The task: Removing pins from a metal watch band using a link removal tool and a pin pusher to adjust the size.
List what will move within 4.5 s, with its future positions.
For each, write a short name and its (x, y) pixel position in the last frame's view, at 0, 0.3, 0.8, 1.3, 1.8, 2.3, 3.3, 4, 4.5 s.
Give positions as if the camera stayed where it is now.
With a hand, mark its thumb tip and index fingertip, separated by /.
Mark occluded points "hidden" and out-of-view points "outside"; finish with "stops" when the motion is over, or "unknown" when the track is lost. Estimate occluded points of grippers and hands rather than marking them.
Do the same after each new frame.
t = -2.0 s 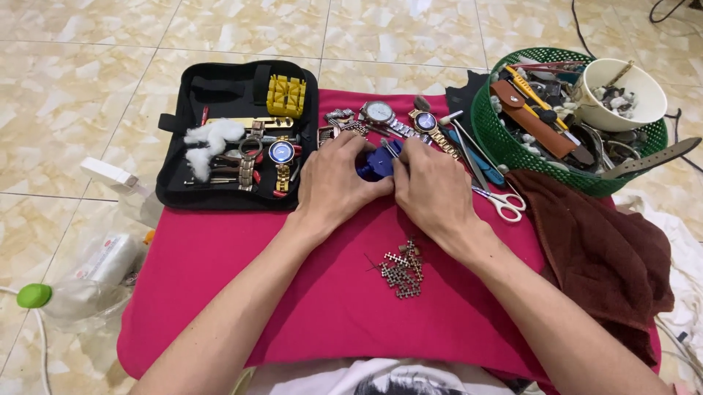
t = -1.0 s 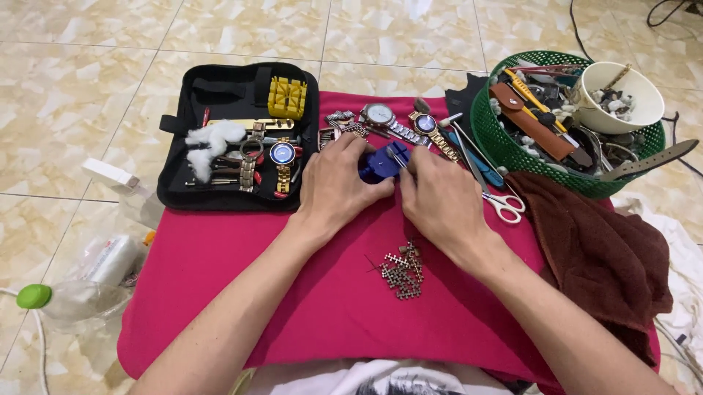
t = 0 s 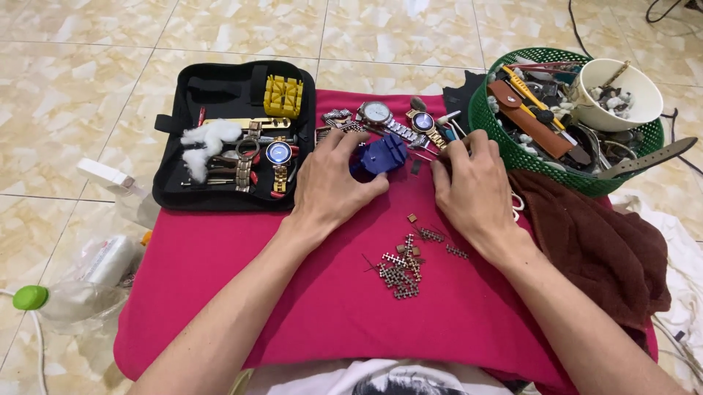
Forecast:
blue link removal tool: (381, 156) (385, 162) (386, 168) (387, 167) (389, 166) (391, 167) (389, 159) stops
pile of metal watch links: (400, 271) (400, 271) (400, 271) (400, 271) (400, 271) (400, 271) (399, 240) (417, 228) (428, 227)
left hand: (387, 178)/(368, 141) (382, 185)/(373, 145) (356, 180)/(361, 140) (368, 183)/(364, 137) (383, 182)/(374, 142) (370, 165)/(379, 156) (418, 251)/(407, 206) (417, 238)/(410, 201) (425, 222)/(418, 210)
right hand: (438, 163)/(448, 158) (414, 177)/(413, 143) (402, 188)/(404, 123) (401, 184)/(402, 129) (398, 180)/(403, 137) (423, 148)/(417, 150) (432, 142)/(416, 154) stops

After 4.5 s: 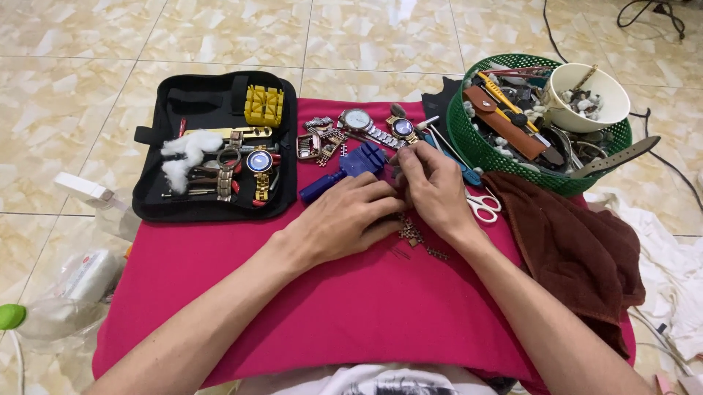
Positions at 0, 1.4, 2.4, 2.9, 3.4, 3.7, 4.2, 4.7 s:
blue link removal tool: (359, 162) (359, 162) (358, 175) (357, 172) (358, 172) (353, 177) (357, 175) (359, 175)
pile of metal watch links: (408, 229) (383, 223) stops
left hand: (405, 225)/(399, 213) (363, 170)/(368, 154) (352, 195)/(357, 159) (344, 197)/(350, 158) (343, 188)/(352, 158) (338, 184)/(352, 163) stops
right hand: (405, 150)/(393, 159) (389, 175)/(385, 169) (377, 188)/(361, 158) (364, 199)/(363, 166) (362, 193)/(361, 176) (376, 168)/(373, 162) (365, 194)/(368, 170) (373, 196)/(365, 166)

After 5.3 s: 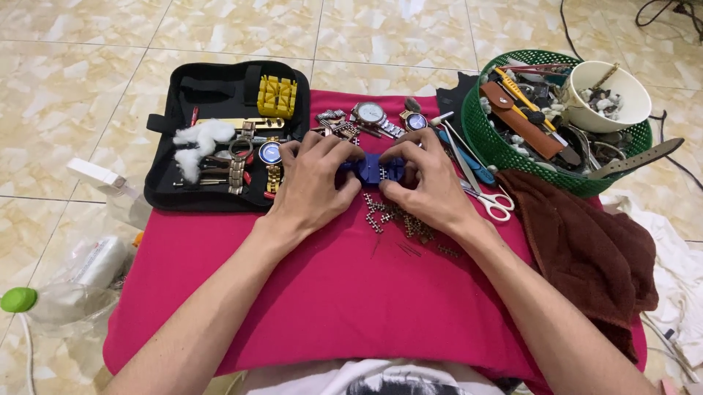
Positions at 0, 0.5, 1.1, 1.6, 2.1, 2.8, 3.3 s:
left hand: (350, 178)/(362, 158) (343, 176)/(345, 164) (346, 173)/(339, 165) (356, 181)/(342, 160) (336, 181)/(339, 167) (336, 182)/(339, 168) (343, 187)/(343, 158)
right hand: (387, 186)/(382, 161) (389, 185)/(383, 161) (391, 183)/(384, 160) (399, 188)/(384, 146) (391, 184)/(384, 157) (404, 191)/(390, 142) (402, 191)/(395, 143)

